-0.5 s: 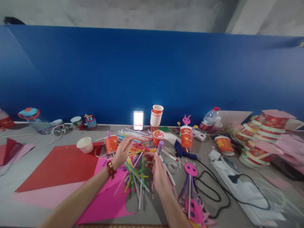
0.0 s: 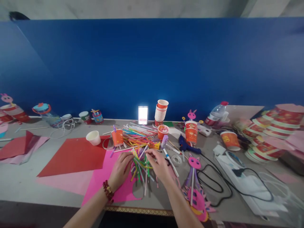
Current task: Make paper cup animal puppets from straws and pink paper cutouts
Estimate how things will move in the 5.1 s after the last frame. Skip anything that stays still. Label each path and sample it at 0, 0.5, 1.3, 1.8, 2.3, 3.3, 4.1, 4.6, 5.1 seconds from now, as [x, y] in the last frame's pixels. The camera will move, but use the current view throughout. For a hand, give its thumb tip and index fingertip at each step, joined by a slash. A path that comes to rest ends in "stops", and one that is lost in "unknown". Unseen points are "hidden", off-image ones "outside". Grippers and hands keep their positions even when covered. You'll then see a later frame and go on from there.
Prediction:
small bunch of green straws: [139, 163] [144, 169] [147, 164] [148, 164] [149, 164] [148, 165] [148, 165] [148, 161] [140, 160]
left hand: [131, 161]/[136, 157] [138, 170]/[145, 162] [146, 164]/[148, 162] [146, 163]/[148, 164] [146, 164]/[147, 166] [146, 164]/[148, 165] [144, 163]/[146, 164] [145, 164]/[147, 162] [134, 156]/[134, 155]
right hand: [147, 154]/[146, 154] [151, 166]/[146, 165] [153, 165]/[150, 162] [151, 165]/[150, 164] [151, 165]/[150, 165] [151, 165]/[150, 166] [150, 164]/[150, 167] [153, 163]/[151, 164] [152, 166]/[152, 167]

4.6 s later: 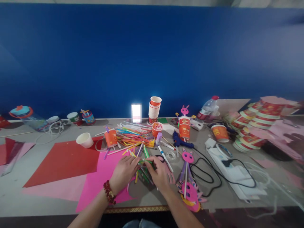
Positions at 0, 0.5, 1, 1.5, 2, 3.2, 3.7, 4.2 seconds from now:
black-handled scissors: [157, 157] [157, 157] [157, 157] [157, 157] [157, 157] [156, 162] [155, 163] [152, 165]
small bunch of green straws: [143, 161] [135, 161] [136, 157] [141, 156] [121, 154] [146, 164] [143, 165] hidden
left hand: [140, 164]/[141, 161] [128, 157]/[128, 156] [140, 158]/[138, 163] [140, 160]/[141, 163] [123, 158]/[122, 161] [146, 170]/[150, 166] [139, 171]/[143, 168] unknown
right hand: [147, 162]/[146, 163] [147, 165]/[147, 167] [146, 165]/[145, 167] [146, 170]/[146, 172] [150, 168]/[147, 161] [160, 165]/[157, 162] [161, 166]/[160, 164] [156, 169]/[157, 171]

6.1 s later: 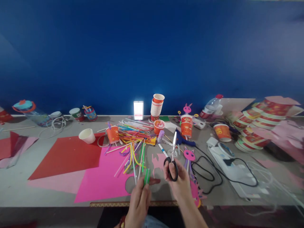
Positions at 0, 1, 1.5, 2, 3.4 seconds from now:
black-handled scissors: [172, 160] [158, 164] stops
small bunch of green straws: [147, 177] [146, 172] [142, 177] [124, 175] [143, 190]
left hand: [148, 180]/[147, 170] [145, 169]/[146, 172] [141, 168]/[140, 181] [126, 167]/[128, 173] [141, 193]/[146, 188]
right hand: [163, 164]/[163, 172] [148, 167]/[150, 173] [152, 168]/[155, 176] [162, 164]/[160, 170] [204, 199]/[191, 193]

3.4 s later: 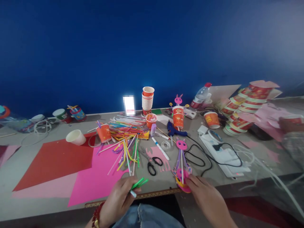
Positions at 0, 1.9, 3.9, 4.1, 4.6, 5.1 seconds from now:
left hand: [134, 190]/[140, 184] [123, 139]/[129, 126] [132, 131]/[131, 131] [121, 137]/[123, 137] [130, 159]/[127, 153] [136, 151]/[134, 151]
right hand: [196, 186]/[184, 182] [193, 187]/[189, 183] [139, 166]/[136, 163] [140, 161]/[137, 160] [136, 160]/[134, 155] [138, 165]/[134, 152]

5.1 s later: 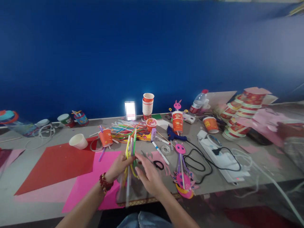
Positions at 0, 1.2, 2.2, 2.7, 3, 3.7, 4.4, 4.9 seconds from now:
bundle of yellow, green and white straws: [130, 161] [148, 171] [149, 177] [141, 171] [144, 174] [151, 173] [182, 120] [183, 121]
pink paper animal head on purple straws: [180, 149] [173, 154] [155, 166] [136, 154] [141, 161] [151, 158] [178, 108] [179, 109]
left hand: [136, 155]/[135, 155] [160, 162]/[159, 161] [161, 177]/[159, 174] [146, 159]/[146, 158] [151, 165]/[153, 160] [154, 180]/[156, 164] [152, 175]/[155, 178] [151, 171]/[154, 175]
right hand: [138, 168]/[135, 156] [174, 163]/[176, 162] [143, 172]/[143, 165] [143, 175]/[147, 151] [149, 182]/[141, 164] [145, 180]/[143, 171] [179, 120]/[182, 117] [181, 122]/[183, 119]

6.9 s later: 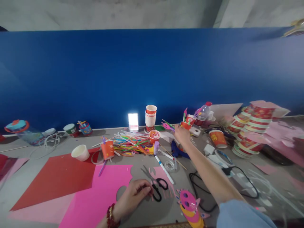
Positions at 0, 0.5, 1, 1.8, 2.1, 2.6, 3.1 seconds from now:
bundle of yellow, green and white straws: [175, 129] hidden hidden [167, 121] [168, 123] stops
orange cup with purple straw limbs: [108, 149] [108, 149] [108, 149] [108, 149] [107, 149] [110, 156] [96, 156]
left hand: [151, 187]/[154, 194] [149, 185]/[152, 191] [149, 183]/[152, 190] [107, 152]/[101, 147] [114, 149]/[102, 143] [112, 156]/[104, 148] [99, 157]/[91, 148]

